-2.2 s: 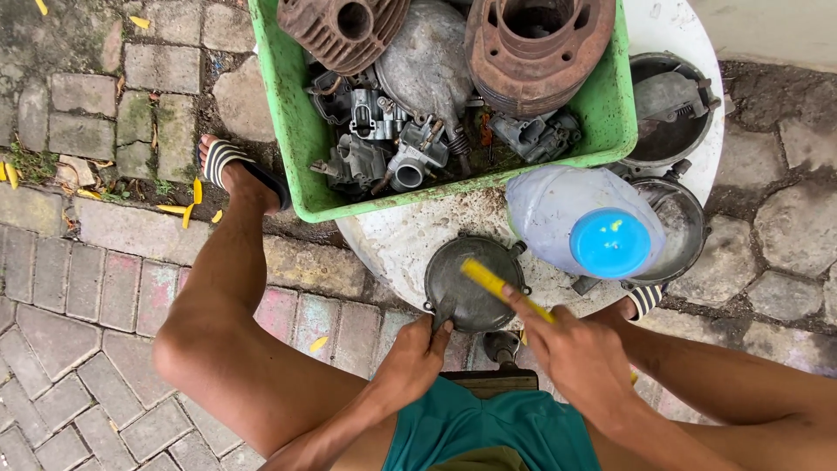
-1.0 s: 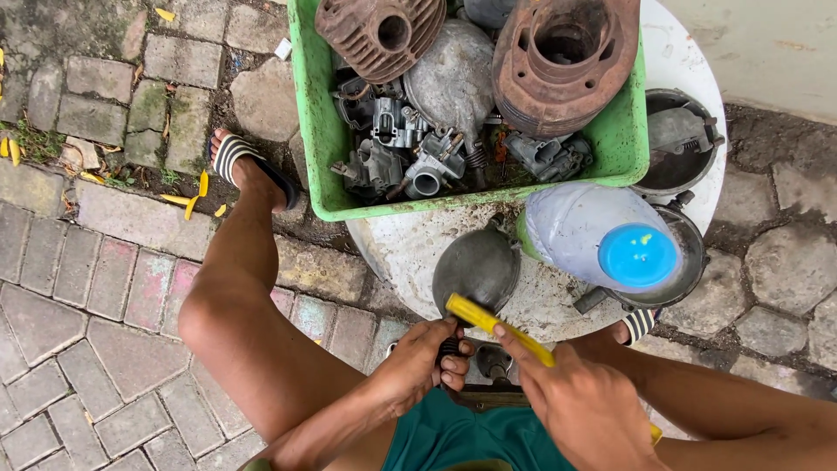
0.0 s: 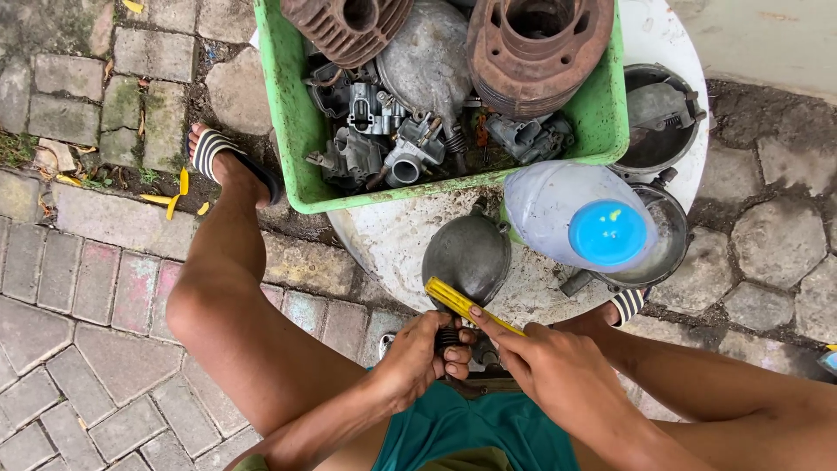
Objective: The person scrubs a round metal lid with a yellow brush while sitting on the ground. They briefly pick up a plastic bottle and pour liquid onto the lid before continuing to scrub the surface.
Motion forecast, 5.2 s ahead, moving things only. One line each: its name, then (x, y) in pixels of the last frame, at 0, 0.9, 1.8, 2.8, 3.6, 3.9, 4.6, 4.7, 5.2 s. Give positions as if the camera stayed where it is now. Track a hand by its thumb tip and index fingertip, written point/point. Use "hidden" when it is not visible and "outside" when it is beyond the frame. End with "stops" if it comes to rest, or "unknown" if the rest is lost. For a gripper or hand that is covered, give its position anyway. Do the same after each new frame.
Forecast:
round gray metal lid with stem: (467, 260) (464, 259) (467, 262) (462, 260) (457, 255) (454, 253) (448, 252) (445, 251) (455, 254)
yellow brush: (487, 319) (479, 305) (459, 293) (476, 309) (478, 301) (467, 321) (473, 332) (473, 344) (466, 310)
left hand: (450, 312)/(455, 327) (445, 311)/(450, 334) (446, 318)/(456, 334) (430, 303)/(443, 332) (413, 303)/(443, 325) (435, 302)/(442, 326) (420, 296)/(433, 325) (411, 296)/(435, 323) (435, 314)/(438, 323)
right hand: (502, 353)/(473, 309) (485, 340)/(472, 292) (464, 323)/(457, 277) (491, 336)/(465, 298) (492, 333)/(479, 289) (481, 348)/(461, 308) (489, 359)/(467, 321) (488, 369)/(466, 335) (480, 339)/(460, 301)

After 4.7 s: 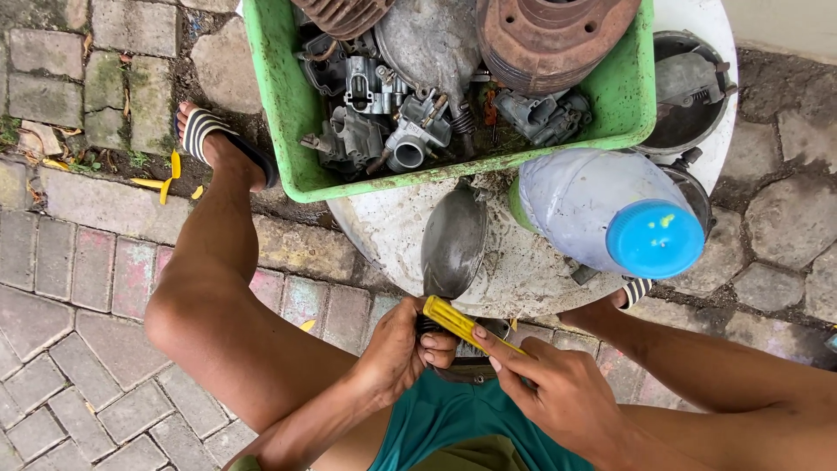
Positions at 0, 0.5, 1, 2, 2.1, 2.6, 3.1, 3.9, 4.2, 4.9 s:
round gray metal lid with stem: (454, 241) (464, 244) (460, 245) (460, 243) (459, 243) (461, 245) (464, 250) (442, 249) (444, 240) (455, 220)
yellow brush: (484, 339) (477, 304) (492, 276) (487, 278) (488, 277) (490, 279) (487, 287) (480, 305) (472, 313) (449, 285)
left hand: (418, 289)/(444, 316) (444, 307)/(447, 317) (429, 293)/(447, 317) (438, 306)/(446, 314) (438, 306)/(446, 314) (439, 306)/(447, 314) (437, 298)/(450, 320) (433, 315)/(440, 320) (439, 316)/(435, 310) (432, 277)/(428, 275)
right hand: (500, 364)/(477, 330) (492, 333)/(471, 295) (506, 308)/(492, 266) (503, 307)/(481, 268) (504, 305)/(484, 266) (506, 312)/(487, 269) (502, 318)/(484, 278) (489, 317)/(462, 290) (481, 320)/(460, 296) (461, 301)/(436, 270)

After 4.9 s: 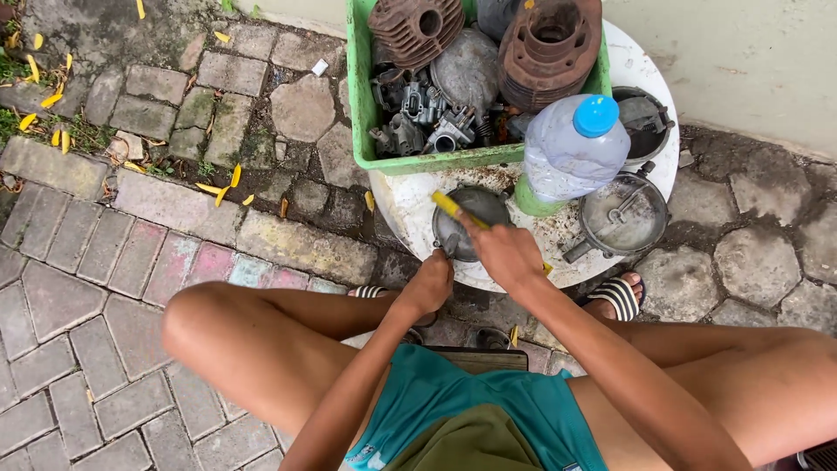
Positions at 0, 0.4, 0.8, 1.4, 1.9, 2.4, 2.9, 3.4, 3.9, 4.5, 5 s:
yellow brush: (473, 224) (484, 244) (521, 215) (531, 225) stops
plastic bottle with blue cap: (569, 154) (569, 154) (569, 154) (575, 154) (568, 158) (575, 188) (604, 307) (601, 310) (581, 302) (649, 178) (614, 173)
left hand: (449, 264)/(445, 266) (451, 261)/(448, 258) (457, 257)/(435, 250) (551, 159)/(520, 130) (538, 167)/(529, 118) (524, 209)/(519, 175) (548, 280)/(550, 277) (549, 282)/(550, 283) (537, 279)/(527, 261) (590, 192)/(607, 137) (570, 168)/(589, 133)
right hand: (480, 245)/(461, 227) (492, 263)/(486, 240) (519, 262)/(530, 226) (557, 174)/(638, 130) (562, 150)/(599, 145) (589, 195)/(612, 147) (564, 272)/(574, 240) (556, 273)/(572, 250) (568, 290)/(580, 258) (652, 207)/(674, 183) (629, 180)/(652, 148)

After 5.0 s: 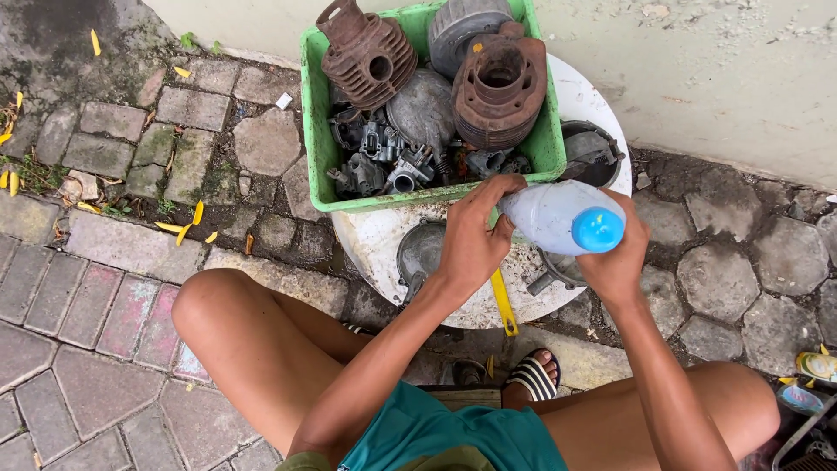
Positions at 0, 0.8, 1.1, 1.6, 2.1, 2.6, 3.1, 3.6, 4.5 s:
yellow brush: (498, 287) (481, 252) (455, 269) (428, 269) (426, 249) (409, 266) (406, 230) (416, 225) (419, 221)
plastic bottle with blue cap: (556, 217) (530, 205) stops
left hand: (514, 214)/(526, 183) (461, 223)/(450, 199) (420, 288)/(400, 283) (417, 297)/(406, 289) (418, 299)/(402, 285) (416, 296)/(406, 293) stops
right hand: (574, 221)/(591, 191) (488, 287)/(499, 265) (475, 308)/(475, 275) (442, 308)/(439, 275) (437, 289)/(434, 264) (434, 299)/(420, 274) (441, 266)/(423, 238) (440, 265)/(436, 235) (440, 265)/(437, 235)

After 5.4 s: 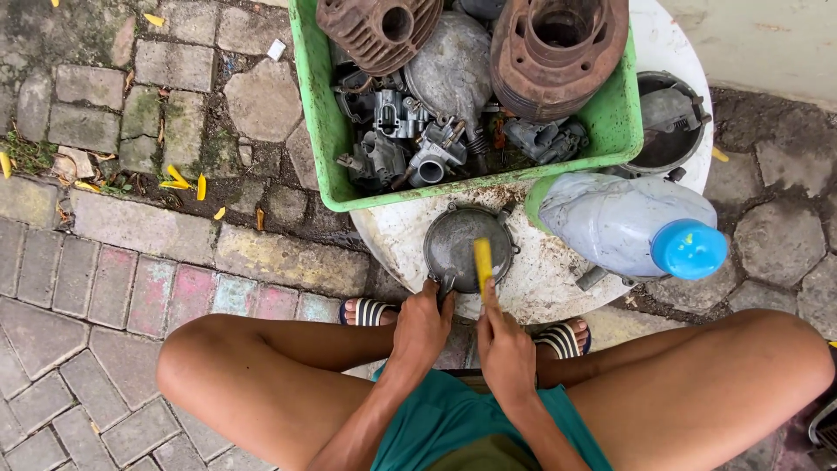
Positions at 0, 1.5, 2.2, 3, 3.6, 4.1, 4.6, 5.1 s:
yellow brush: (485, 283) (474, 283) (467, 264) (450, 273) (467, 279) (493, 269) (492, 292) (481, 318)
right hand: (481, 319)/(491, 283) (471, 321)/(479, 279) (484, 287)/(463, 264) (470, 299)/(447, 280) (492, 301)/(469, 275) (500, 293)/(491, 257) (492, 325)/(491, 292) (486, 346)/(476, 313)

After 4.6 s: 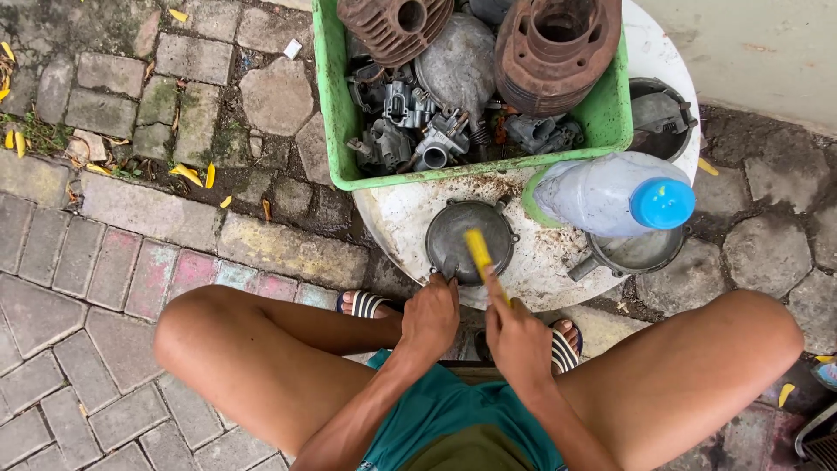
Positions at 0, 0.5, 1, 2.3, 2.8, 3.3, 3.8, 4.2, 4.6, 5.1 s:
round gray metal lid with stem: (468, 242) (474, 250) (472, 251) (474, 258) stops
yellow brush: (490, 276) (478, 301) (521, 268) (486, 247) (499, 244) (529, 260) (529, 278) (490, 264) (481, 257) (478, 255)
left hand: (454, 282)/(445, 293) (452, 286)/(445, 291) (451, 291)/(449, 295) (468, 301)/(454, 308) (469, 303)/(454, 312) (466, 307)/(450, 313) (468, 305)/(452, 314) (468, 304)/(456, 309) (447, 303)/(470, 321) (449, 297)/(473, 329)
right hand: (488, 308)/(489, 275) (482, 329)/(474, 294) (514, 302)/(527, 263) (483, 274)/(481, 236) (498, 277)/(497, 238) (533, 291)/(529, 253) (534, 304)/(527, 269) (496, 291)/(485, 257) (491, 283)/(479, 257) (484, 276)/(473, 248)

